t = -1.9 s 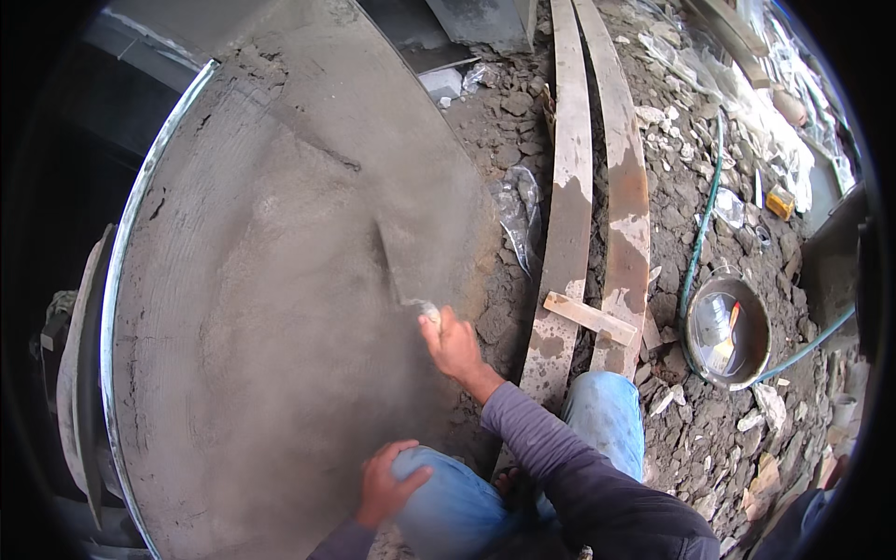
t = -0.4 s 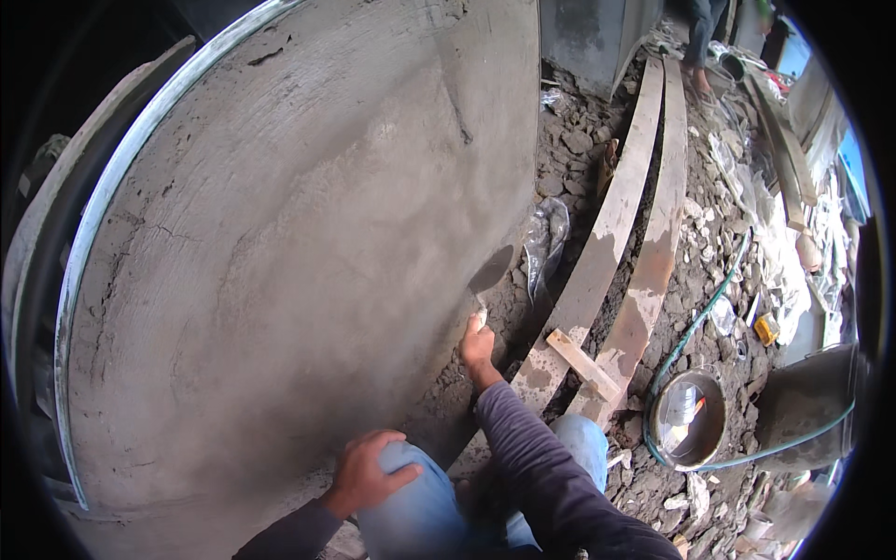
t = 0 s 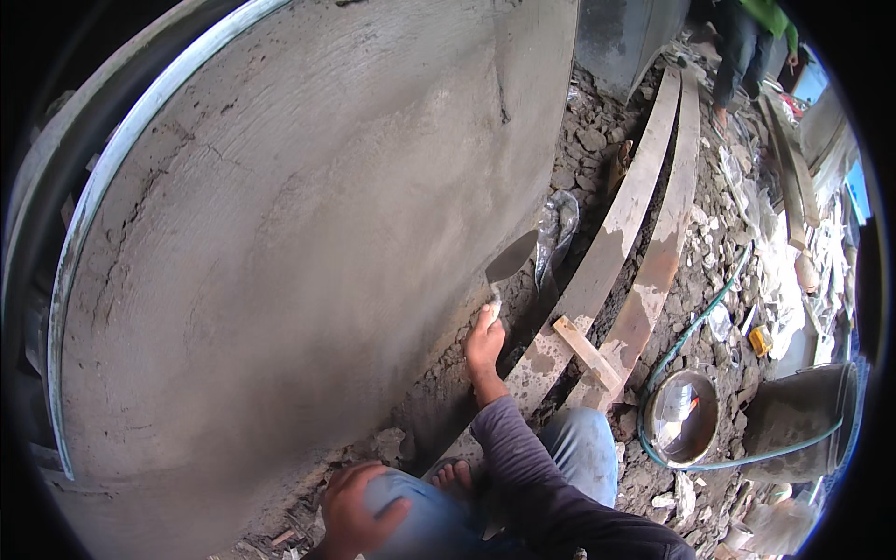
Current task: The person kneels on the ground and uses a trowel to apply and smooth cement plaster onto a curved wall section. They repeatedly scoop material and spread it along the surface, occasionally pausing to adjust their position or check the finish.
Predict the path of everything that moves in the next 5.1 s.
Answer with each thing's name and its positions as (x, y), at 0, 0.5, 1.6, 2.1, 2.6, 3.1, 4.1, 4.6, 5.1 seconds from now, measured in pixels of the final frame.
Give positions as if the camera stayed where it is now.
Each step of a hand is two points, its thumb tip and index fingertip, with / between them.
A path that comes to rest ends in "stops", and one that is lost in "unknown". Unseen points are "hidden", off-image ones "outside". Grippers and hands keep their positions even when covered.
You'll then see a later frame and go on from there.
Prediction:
pointed steel trowel: (507, 263) (462, 325) (483, 331) (473, 329) (451, 345) (446, 348) (474, 340) (492, 348) (565, 379)
left hand: (407, 502)/(385, 472) outside outside outside outside outside outside outside/(444, 555) outside
right hand: (482, 311)/(474, 324) (461, 345)/(457, 363) (437, 381)/(431, 391) (438, 387)/(428, 395) (439, 382)/(428, 394) (435, 380)/(430, 395) (465, 385)/(463, 392) (486, 392)/(478, 406) (566, 396)/(554, 407)

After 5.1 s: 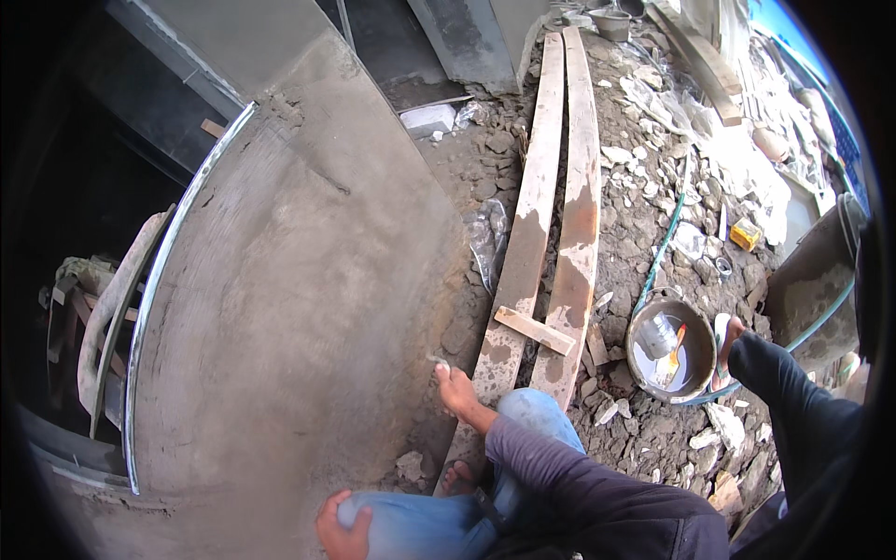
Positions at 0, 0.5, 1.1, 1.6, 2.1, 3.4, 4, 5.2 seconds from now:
pointed steel trowel: (434, 350) (425, 250) (408, 204) (464, 170) (431, 213) (435, 188) (423, 202) (382, 435)
left hand: (368, 511)/(350, 494) (368, 483)/(352, 464) (361, 434)/(347, 417) (374, 444)/(358, 429) (367, 428)/(354, 413) (355, 424)/(345, 408) (353, 421)/(341, 409) (315, 527)/(304, 518)
right hand: (435, 362)/(442, 375) (422, 269)/(423, 288) (423, 239)/(430, 251) (449, 223)/(449, 232) (445, 217)/(443, 233) (436, 216)/(432, 235) (424, 231)/(423, 251) (411, 448)/(421, 449)

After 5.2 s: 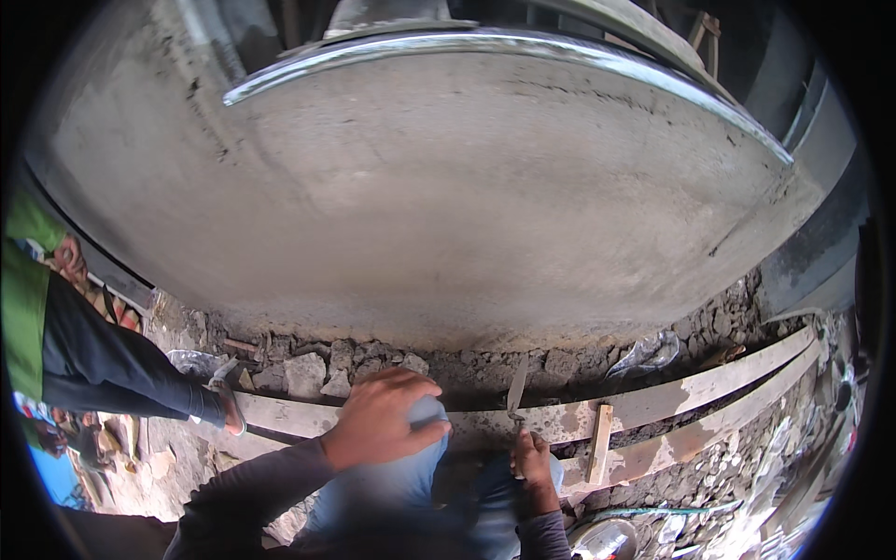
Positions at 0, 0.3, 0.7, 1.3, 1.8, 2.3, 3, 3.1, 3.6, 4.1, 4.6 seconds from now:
pointed steel trowel: (517, 389) (465, 386) (404, 444) (407, 456) (314, 467) (280, 392) (257, 321) (253, 320) (255, 316) (249, 305) (262, 333)
lit white cigarette: hidden hidden hidden hidden hidden hidden hidden (108, 359) (175, 352) (182, 365) (197, 376)
left hand: (444, 426)/(435, 395) (342, 470)/(335, 436) (265, 497)/(258, 460) (278, 539)/(229, 482) (204, 515)/(181, 479) (64, 451)/(45, 408) (99, 393)/(101, 340) (99, 379)/(113, 336) (172, 371)/(164, 351) (182, 388)/(171, 362) (197, 407)/(185, 376)
right hand: (521, 429)/(520, 437) (451, 458)/(458, 460) (410, 484)/(423, 493) (416, 487)/(420, 488) (278, 453)/(291, 450) (255, 389)/(263, 378) (265, 344)/(275, 339) (261, 344)/(271, 339) (267, 351)/(277, 339) (253, 353)/(262, 346) (270, 362)/(282, 353)

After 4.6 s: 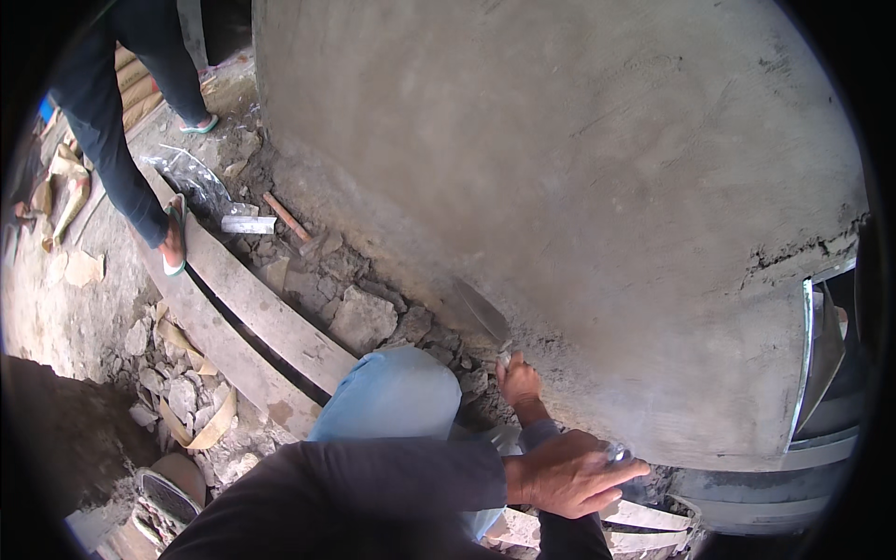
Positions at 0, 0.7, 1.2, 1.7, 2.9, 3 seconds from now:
pointed steel trowel: (484, 316) (469, 310) (467, 314) (477, 316) (495, 311) (487, 309)
lit white cigarette: (617, 452) (615, 429) (624, 438) (608, 436) (625, 377) (629, 370)
left hand: (610, 499)/(649, 465) (620, 479)/(655, 443) (618, 472)/(653, 442) (613, 466)/(647, 436) (648, 420)/(664, 389) (651, 411)/(666, 381)
right hand: (488, 366)/(506, 363) (482, 357)/(502, 354) (486, 355)/(505, 350) (485, 358)/(504, 355) (513, 361)/(530, 358) (516, 364)/(531, 359)

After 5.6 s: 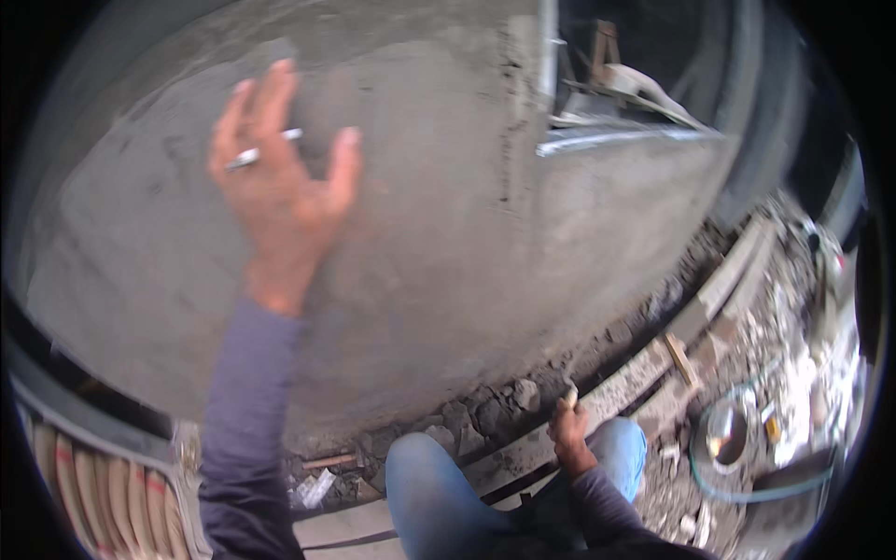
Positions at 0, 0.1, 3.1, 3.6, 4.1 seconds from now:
pointed steel trowel: (564, 372) (577, 363) (635, 341) (598, 332) (601, 336)
right hand: (560, 400)/(560, 406) (569, 389)/(568, 396) (609, 348)/(600, 353) (590, 346)/(580, 357) (576, 352)/(567, 361)

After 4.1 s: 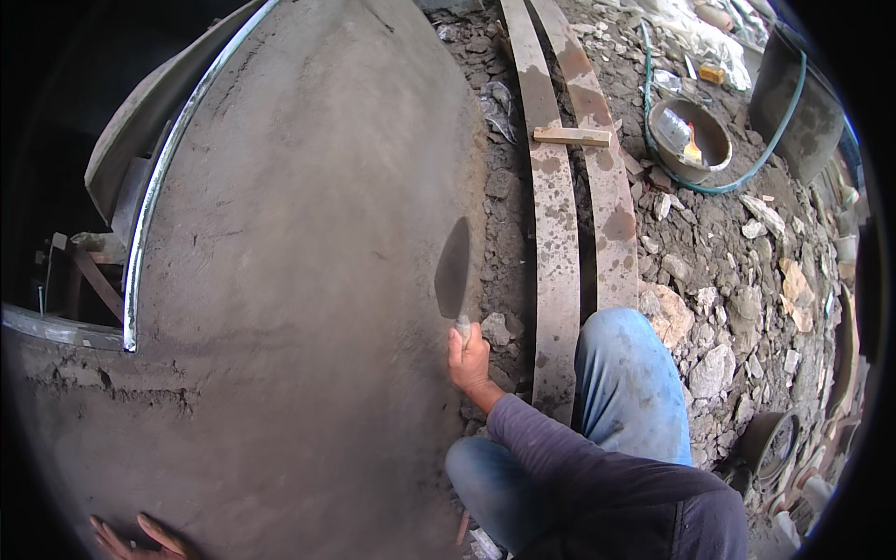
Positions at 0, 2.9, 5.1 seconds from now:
pointed steel trowel: (454, 276) (460, 263) (460, 300)
right hand: (447, 334)/(457, 340) (462, 272)/(475, 291) (460, 323)/(469, 339)

